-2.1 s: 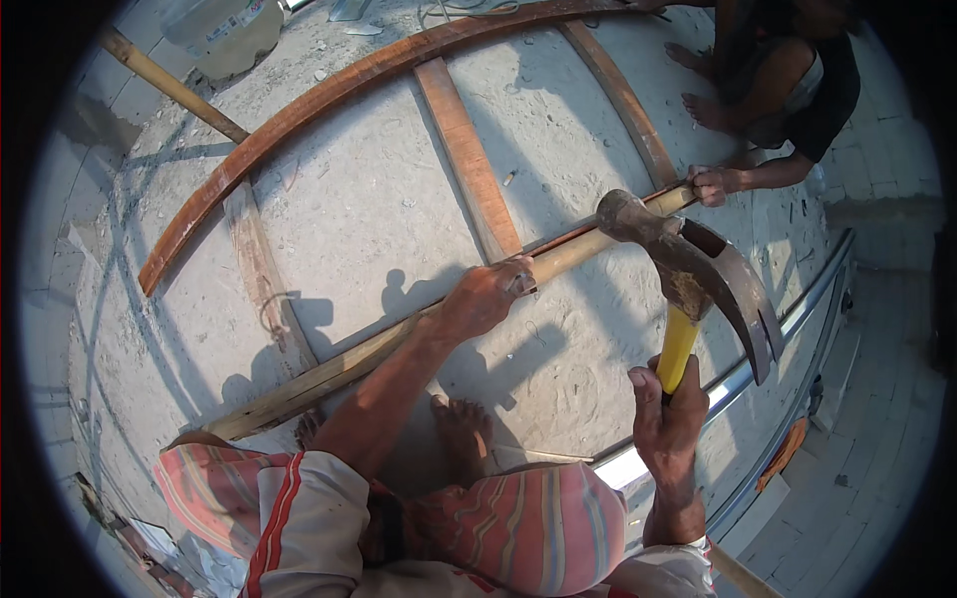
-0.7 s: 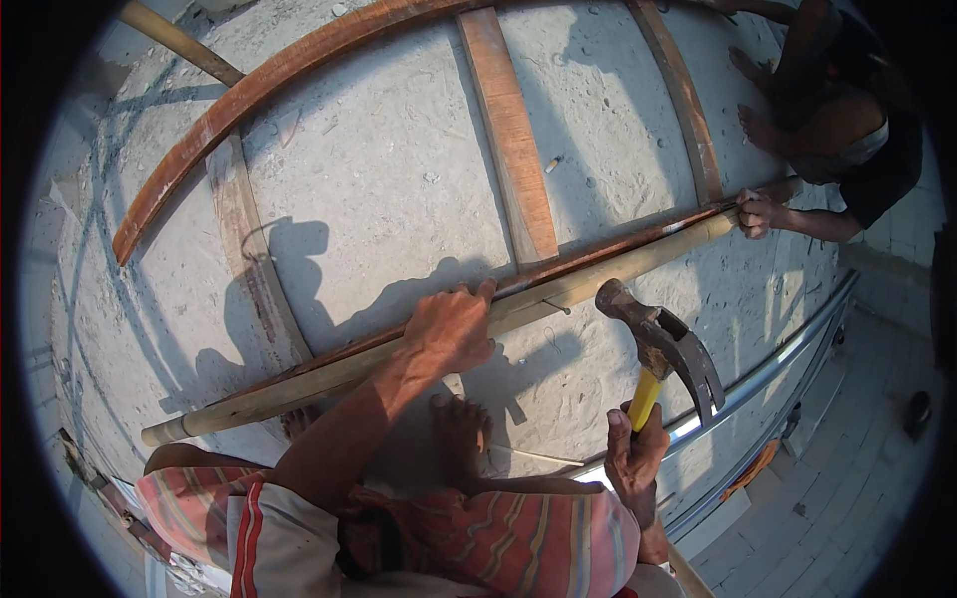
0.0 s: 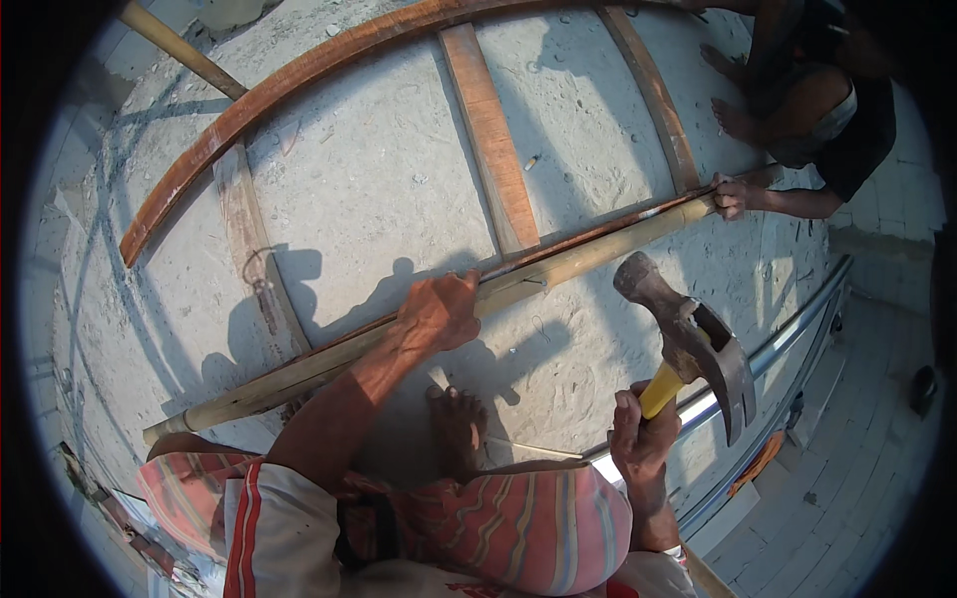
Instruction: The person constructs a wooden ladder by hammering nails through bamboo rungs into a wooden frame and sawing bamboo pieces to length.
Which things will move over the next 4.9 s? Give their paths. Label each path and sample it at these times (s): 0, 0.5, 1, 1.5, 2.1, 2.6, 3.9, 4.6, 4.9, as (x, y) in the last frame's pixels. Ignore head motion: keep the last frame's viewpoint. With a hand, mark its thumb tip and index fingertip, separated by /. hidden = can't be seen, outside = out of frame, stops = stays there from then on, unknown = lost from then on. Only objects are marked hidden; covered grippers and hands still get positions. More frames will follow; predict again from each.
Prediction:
claw hammer with yellow handle: (673, 371) (667, 375) (676, 375) (652, 373) (565, 345) (580, 349) (582, 332) (626, 346) (620, 341)
left hand: (460, 317)/(463, 283) (460, 316)/(462, 285) (461, 312)/(463, 277) (461, 316)/(463, 277) (468, 314)/(469, 278) (462, 303)/(460, 267) (464, 310)/(470, 273) (461, 308)/(463, 265) (469, 319)/(462, 260)
right hand: (613, 388)/(627, 390) (599, 389)/(614, 390) (607, 387)/(618, 387) (595, 392)/(608, 388) (564, 382)/(582, 384) (566, 375)/(588, 378) (574, 370)/(591, 376) (595, 384)/(604, 395) (592, 371)/(594, 384)

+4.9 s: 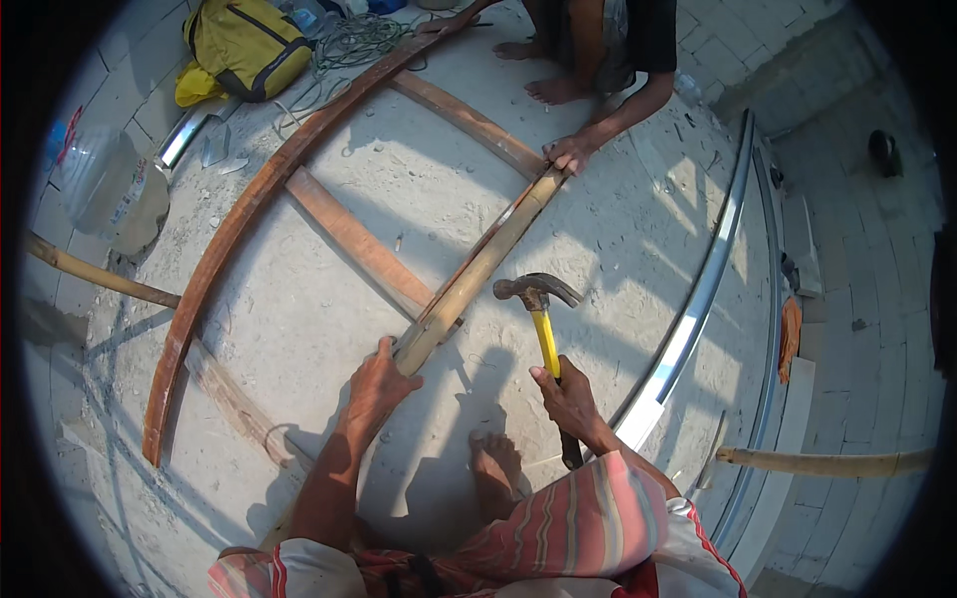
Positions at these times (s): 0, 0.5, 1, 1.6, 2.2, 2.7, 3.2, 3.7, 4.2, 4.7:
claw hammer with yellow handle: (544, 332) (578, 338) (663, 424) (707, 384) (718, 296) (662, 241) (614, 225) (609, 197) (596, 184) (604, 165)
metal nail: hidden hidden hidden hidden (566, 189) (503, 175) (512, 210) stops
left hand: (418, 385)/(391, 345) (458, 286)/(436, 268) (509, 175)/(489, 175) (573, 142)/(559, 158) (572, 191)/(560, 192) (512, 180)/(503, 173) (526, 202)/(522, 202) (523, 208)/(521, 208) (525, 211)/(521, 200) (519, 217)/(519, 204)
right hand: (534, 369)/(549, 378) (565, 365)/(572, 384) (658, 442)/(663, 468) (709, 394)/(717, 423) (720, 310)/(730, 331) (666, 256)/(675, 267) (627, 248)/(635, 252) (622, 220)/(632, 226) (615, 210)/(618, 200) (616, 190)/(619, 180)

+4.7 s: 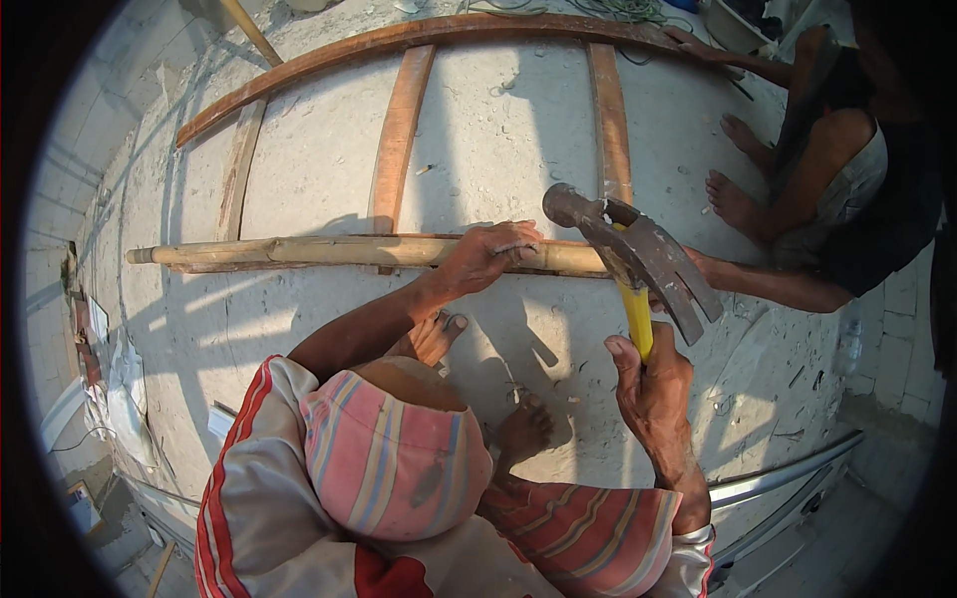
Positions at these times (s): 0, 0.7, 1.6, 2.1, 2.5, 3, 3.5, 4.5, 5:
claw hammer with yellow handle: (636, 303) (600, 302) (603, 303) (588, 299) (630, 324) (634, 323) (644, 326) (618, 316) (600, 314)
left hand: (525, 255)/(537, 244) (528, 257)/(538, 243) (534, 263)/(542, 247) (465, 268)/(471, 237) (464, 262)/(466, 238) (472, 270)/(471, 244) (472, 265)/(471, 242) (476, 265)/(475, 240) (480, 266)/(481, 240)
right hand: (608, 341)/(633, 338) (593, 334)/(619, 335) (595, 340)/(618, 341) (585, 335)/(608, 336) (608, 346)/(627, 343) (609, 345)/(629, 336) (609, 351)/(629, 343) (606, 341)/(624, 339) (599, 338)/(618, 336)

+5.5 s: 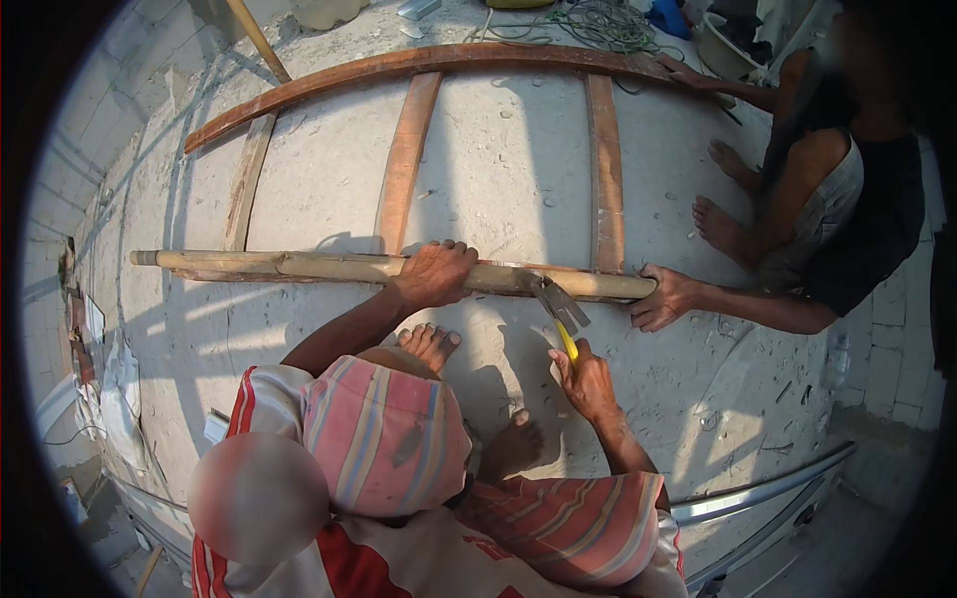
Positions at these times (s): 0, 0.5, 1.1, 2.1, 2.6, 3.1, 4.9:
claw hammer with yellow handle: (562, 329) (562, 340) (653, 393) (671, 490) (397, 522) (168, 315) hidden
left hand: (459, 289)/(459, 265) (459, 289)/(461, 269) (444, 326)/(437, 274) (182, 536)/(184, 527) (121, 486)/(127, 485) (163, 509)/(167, 503) unknown
right hand: (559, 359)/(576, 357) (556, 358)/(575, 361) (640, 417)/(650, 430) (664, 528)/(686, 528) (374, 559)/(418, 566) (150, 356)/(176, 369) (123, 277)/(131, 298)

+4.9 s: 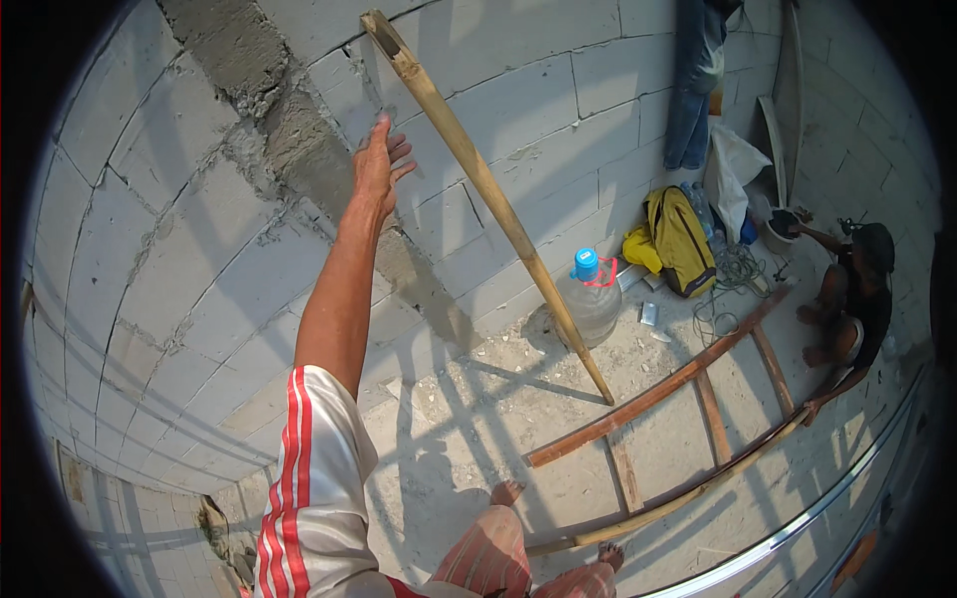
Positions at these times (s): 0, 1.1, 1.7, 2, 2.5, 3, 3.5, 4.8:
bamboo pole with split end: (496, 202) (402, 230) (453, 539) (505, 568) (507, 582) outside (741, 549) outside
left hand: (400, 118)/(398, 129) outside outside outside outside outside outside outside
right hand: (602, 552)/(600, 561) outside outside outside outside outside outside outside

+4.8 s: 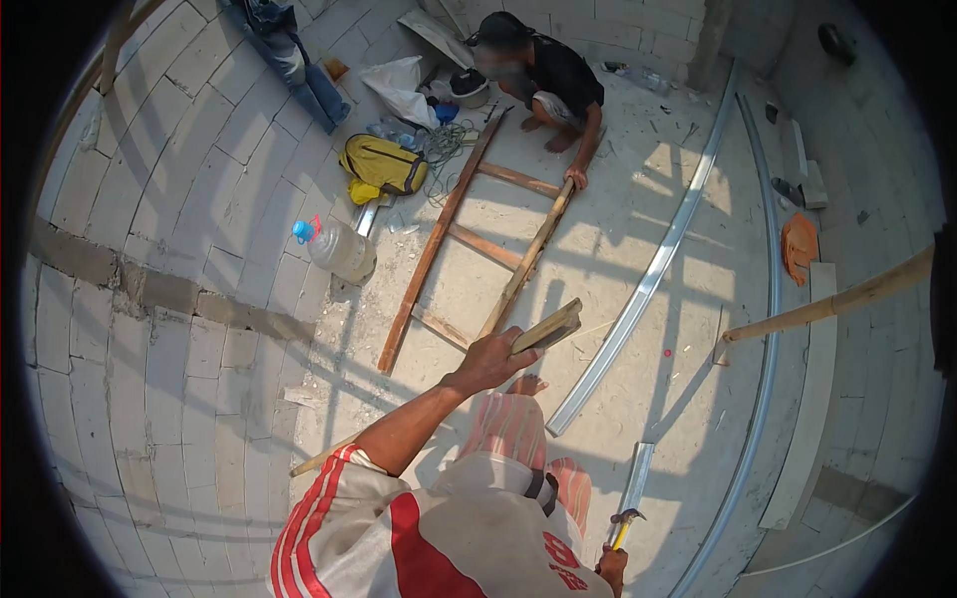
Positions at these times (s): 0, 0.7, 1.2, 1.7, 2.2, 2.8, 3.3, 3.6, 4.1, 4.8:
claw hammer with yellow handle: (619, 537) (668, 445) (692, 339) (741, 179) (729, 134) (698, 67) (644, 33) (617, 25) (560, 9) (491, 35)
bamboo pole with split end: (449, 383) (478, 267) (537, 177) (586, 105) (591, 45) (614, 24) (591, 5) (581, 0) outside (500, 14)
left hand: (537, 356)/(524, 338) (512, 228)/(504, 245) (559, 162)/(550, 176) (607, 96)/(600, 106) (612, 39)/(608, 49) (604, 16)/(604, 24) (575, 1)/(578, 8) outside/(569, 4) outside/(549, 2) (494, 13)/(499, 18)
right hand: (606, 544)/(607, 552) (653, 453)/(655, 464) (682, 344)/(683, 355) (735, 183)/(740, 192) (727, 139)/(732, 144) (700, 72)/(705, 72) (647, 37)/(653, 36) (622, 26)/(627, 26) (565, 10)/(570, 10) (496, 32)/(498, 31)

